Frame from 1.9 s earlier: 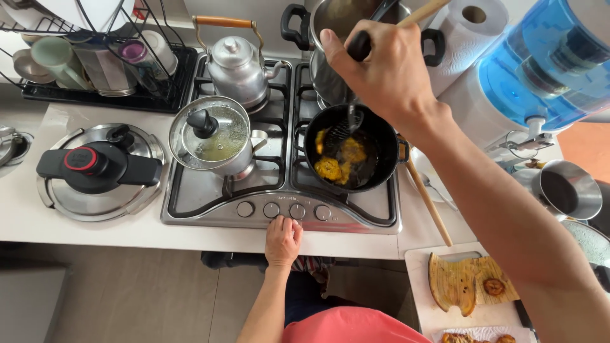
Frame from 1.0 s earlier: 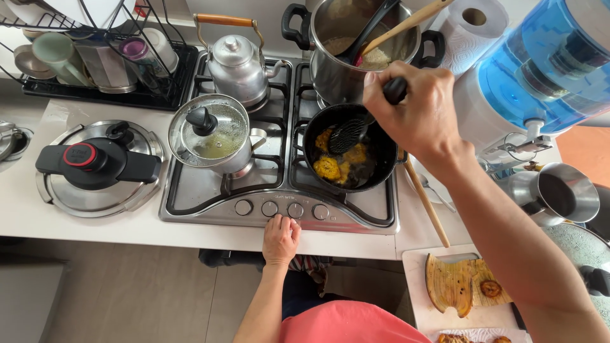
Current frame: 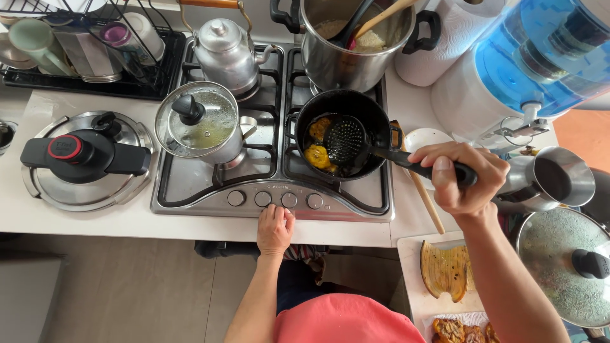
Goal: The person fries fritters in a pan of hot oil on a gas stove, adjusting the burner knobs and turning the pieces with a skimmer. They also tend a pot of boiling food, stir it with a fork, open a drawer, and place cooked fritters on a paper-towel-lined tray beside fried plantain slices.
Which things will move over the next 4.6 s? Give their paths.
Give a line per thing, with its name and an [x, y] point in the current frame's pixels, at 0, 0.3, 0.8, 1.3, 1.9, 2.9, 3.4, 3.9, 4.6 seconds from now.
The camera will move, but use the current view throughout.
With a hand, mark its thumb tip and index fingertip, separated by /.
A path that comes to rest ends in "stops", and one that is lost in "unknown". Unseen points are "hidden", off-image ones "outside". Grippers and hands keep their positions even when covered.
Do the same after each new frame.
black slotted skimmer: [396, 156] [402, 152] [396, 155] [395, 149] [408, 140] [419, 130] [431, 119] [430, 141] [430, 127]
yellow plantain fritter: hidden hidden hidden [333, 161] [352, 155] stops
right hand: [442, 154]/[434, 160] [471, 149]/[457, 160] [464, 150]/[448, 163] [452, 153]/[447, 152] [461, 149]/[451, 153] [431, 136]/[441, 114] [464, 137]/[465, 119] [462, 156]/[458, 135] [463, 139]/[460, 124]

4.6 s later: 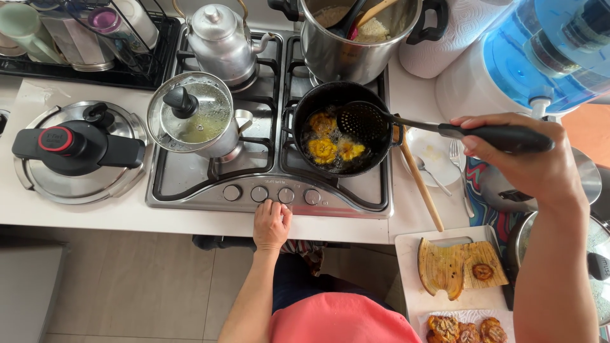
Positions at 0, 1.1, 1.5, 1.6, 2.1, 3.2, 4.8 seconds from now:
black slotted skimmer: [434, 128] [439, 135] [429, 140] [427, 139] [440, 137] [450, 137] [429, 138]
yellow plantain fritter: [350, 150] [332, 165] [338, 163] stops
right hand: [469, 142]/[467, 126] [499, 131]/[492, 129] [471, 145]/[468, 136] [469, 149]/[466, 138] [497, 132]/[491, 133] [512, 136]/[504, 136] [451, 163]/[453, 149]

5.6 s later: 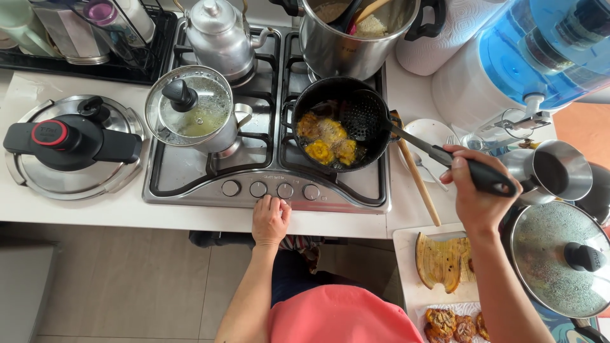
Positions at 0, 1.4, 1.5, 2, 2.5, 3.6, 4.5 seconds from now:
black slotted skimmer: [424, 147] [367, 189] [366, 184] [375, 175] [380, 173] [414, 191] [381, 201]
browned plantain fritter: [308, 126] hidden hidden [318, 135] stops
left hand: [282, 201]/[278, 208] [282, 202]/[279, 208] [282, 202]/[279, 208] [283, 202]/[279, 208] [282, 201]/[278, 208] [282, 202]/[278, 208] [364, 257]/[384, 194]
right hand: [457, 158]/[455, 154] [388, 231]/[390, 223] [384, 231]/[386, 221] [385, 223]/[387, 213] [397, 211]/[399, 204] [420, 231]/[425, 224] [362, 257]/[372, 250]

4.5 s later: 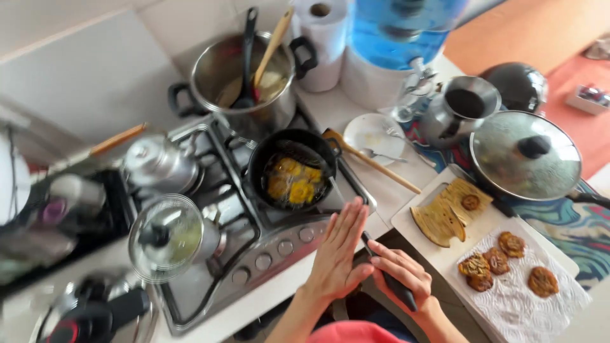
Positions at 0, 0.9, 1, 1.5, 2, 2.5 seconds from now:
black slotted skimmer: [353, 221] [599, 267] [589, 258] [554, 232] [550, 244] [550, 244]
left hand: [373, 266]/[358, 205] [552, 341]/[550, 298] [564, 335]/[557, 294] [556, 292]/[540, 264] [523, 280]/[513, 270] [435, 247]/[425, 241]
right hand: [375, 264]/[378, 254] outside outside/[609, 302] [587, 259]/[596, 259] [558, 239]/[566, 239] [441, 224]/[436, 216]

